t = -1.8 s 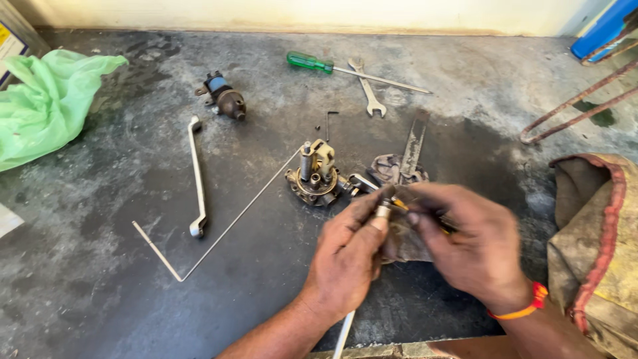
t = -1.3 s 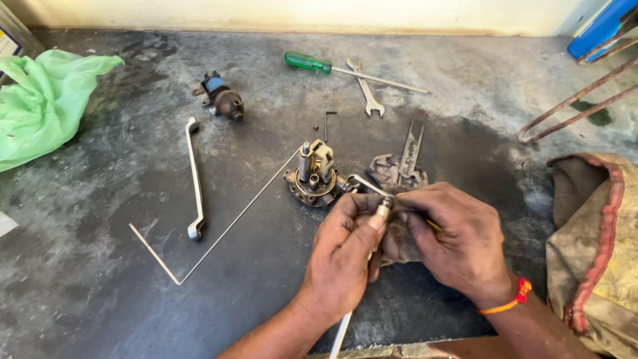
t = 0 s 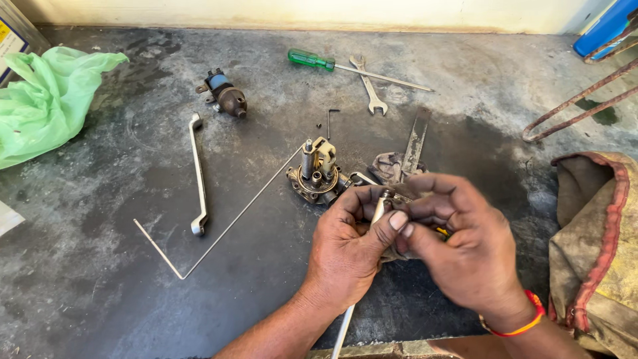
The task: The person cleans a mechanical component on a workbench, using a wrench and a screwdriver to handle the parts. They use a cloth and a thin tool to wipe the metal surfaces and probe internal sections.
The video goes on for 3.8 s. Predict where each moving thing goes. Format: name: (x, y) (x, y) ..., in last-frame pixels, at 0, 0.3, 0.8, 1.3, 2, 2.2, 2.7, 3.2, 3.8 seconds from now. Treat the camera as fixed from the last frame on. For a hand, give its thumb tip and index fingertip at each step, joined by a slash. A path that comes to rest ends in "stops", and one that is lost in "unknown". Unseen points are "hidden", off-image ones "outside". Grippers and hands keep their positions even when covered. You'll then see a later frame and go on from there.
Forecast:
folded piece of reddish sandpaper: (404, 199) (409, 222) (419, 221) (425, 207) (400, 213) (408, 210) (415, 208) (405, 209) (406, 206)
right hand: (407, 226)/(415, 182) (418, 224)/(421, 181) (418, 219)/(420, 190) (414, 207)/(412, 196) (409, 211)/(402, 197) (414, 210)/(405, 195) (415, 206)/(406, 189) (415, 213)/(406, 197) (415, 206)/(408, 192)

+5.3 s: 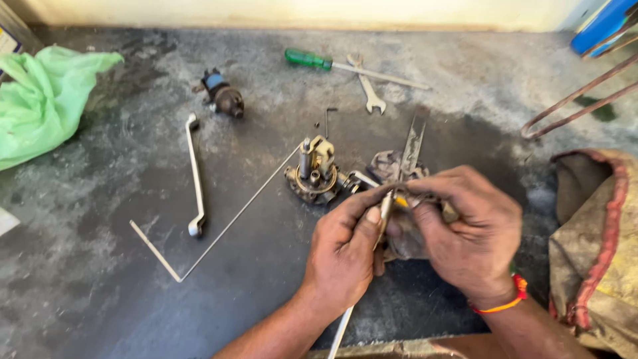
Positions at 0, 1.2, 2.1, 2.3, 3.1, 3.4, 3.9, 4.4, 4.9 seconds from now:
folded piece of reddish sandpaper: (417, 198) (405, 205) (444, 192) (406, 206) (404, 207) (401, 207) (406, 205) (424, 195) (418, 200)
left hand: (376, 214)/(391, 194) (382, 212)/(394, 196) (388, 217)/(386, 206) (383, 217)/(381, 203) (379, 217)/(384, 203) (378, 215)/(382, 202) (378, 217)/(386, 203) (379, 215)/(387, 200) (372, 207)/(386, 196)
right hand: (405, 198)/(401, 186) (419, 202)/(409, 186) (423, 191)/(421, 183) (413, 204)/(407, 194) (412, 208)/(406, 195) (410, 204)/(406, 192) (413, 202)/(403, 190) (420, 193)/(410, 182) (416, 198)/(416, 188)

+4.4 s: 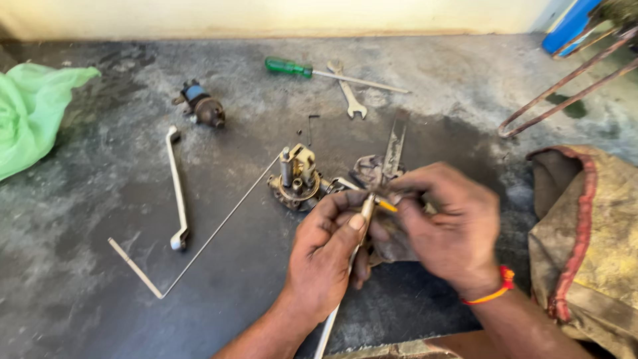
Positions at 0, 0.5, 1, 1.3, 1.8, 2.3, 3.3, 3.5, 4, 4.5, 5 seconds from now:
long metal rod with brass tip: (334, 313) (334, 311) (336, 305) (336, 302) (339, 296) (336, 298) (332, 315) (331, 315) (331, 312) (334, 301) (333, 309)
folded piece of reddish sandpaper: (402, 196) (396, 202) (381, 207) (414, 186) (423, 194) (393, 208) (411, 193) (395, 199) (382, 206) (386, 201) (396, 200)
right hand: (398, 195)/(387, 184) (394, 200)/(392, 191) (390, 204)/(387, 193) (402, 188)/(406, 180) (408, 198)/(413, 189) (400, 202)/(392, 193) (402, 193)/(397, 184) (396, 199)/(390, 188) (394, 204)/(381, 194) (394, 200)/(382, 184) (395, 196)/(382, 180)

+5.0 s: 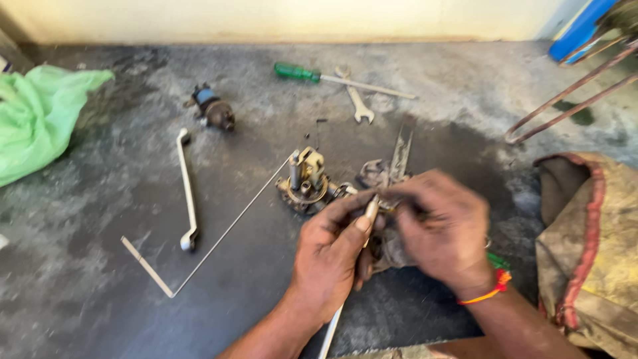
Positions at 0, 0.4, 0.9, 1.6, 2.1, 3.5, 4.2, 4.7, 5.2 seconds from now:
long metal rod with brass tip: (338, 312) (341, 308) (338, 309) (349, 296) (347, 292) (383, 254) (265, 245) (267, 240) (268, 245)
folded piece of reddish sandpaper: (401, 203) (388, 207) (392, 209) (413, 194) (424, 209) (429, 200) (406, 223) (407, 239) (408, 246)
left hand: (367, 218)/(377, 199) (366, 217)/(374, 198) (368, 215)/(377, 194) (368, 222)/(384, 204) (377, 229)/(390, 216) (401, 267)/(397, 231) (391, 245)/(387, 226) (394, 251)/(390, 236) (397, 262)/(384, 245)
right hand: (399, 200)/(387, 184) (394, 206)/(385, 193) (392, 201)/(381, 186) (414, 190)/(413, 175) (418, 205)/(411, 200) (420, 186)/(420, 182) (416, 225)/(414, 218) (417, 249)/(413, 241) (407, 257)/(412, 248)

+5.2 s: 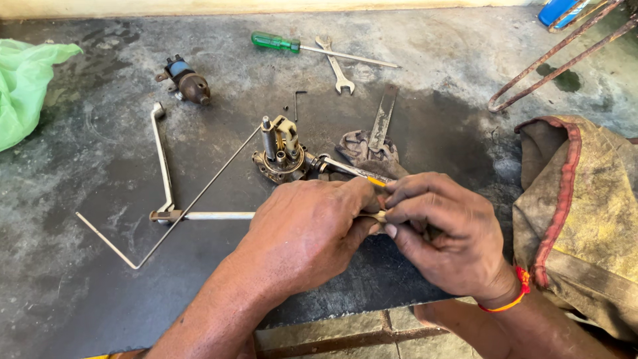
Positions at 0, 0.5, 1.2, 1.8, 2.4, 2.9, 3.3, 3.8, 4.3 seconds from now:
long metal rod with brass tip: (245, 215) (237, 214) (244, 223) (356, 209) (345, 148) (323, 139) (313, 118) (299, 117) (287, 117)
folded piece of reddish sandpaper: (389, 214) (404, 241) (396, 247) (458, 233) (459, 253) (443, 257) (432, 219) (440, 202) (415, 217)
left hand: (377, 229)/(365, 213) (375, 238)/(364, 223) (378, 248)/(372, 233) (408, 210)/(428, 236) (438, 207)/(446, 200) (411, 194)/(420, 193) (384, 158)/(392, 162) (354, 149)/(377, 141) (334, 139)/(362, 143)
right hand: (389, 226)/(392, 216) (389, 250)/(404, 241) (391, 257)/(418, 260) (466, 222)/(495, 219) (477, 236)/(505, 224) (445, 232)/(468, 214) (419, 217)/(449, 225) (460, 172)/(448, 164) (435, 167)/(400, 181)

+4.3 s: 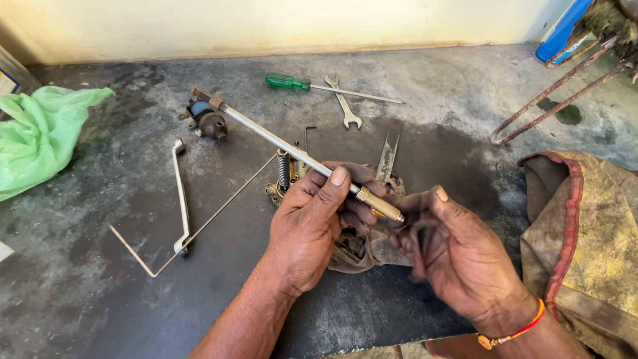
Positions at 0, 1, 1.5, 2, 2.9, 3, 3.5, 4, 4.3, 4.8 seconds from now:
long metal rod with brass tip: (297, 153) (306, 157) (335, 217) (256, 285) (265, 258) stops
folded piece of reddish sandpaper: (419, 244) (399, 235) (466, 217) (426, 238) (404, 223) (404, 223) (388, 218) (393, 214) (385, 209) (380, 208)
left hand: (340, 172)/(366, 175) (356, 176)/(388, 190) (439, 285)/(425, 236) (363, 228)/(361, 196) (375, 221)/(359, 214) (375, 224)/(357, 217) (373, 228)/(354, 221) (370, 229)/(356, 221) stops
right hand: (435, 196)/(404, 209) (394, 225)/(388, 218) (454, 210)/(452, 195) (414, 189)/(402, 177) (398, 199)/(395, 191) (398, 198)/(397, 191) (381, 195)/(394, 189) (384, 188)/(399, 182) (374, 192)/(387, 189) (371, 196)/(381, 193)

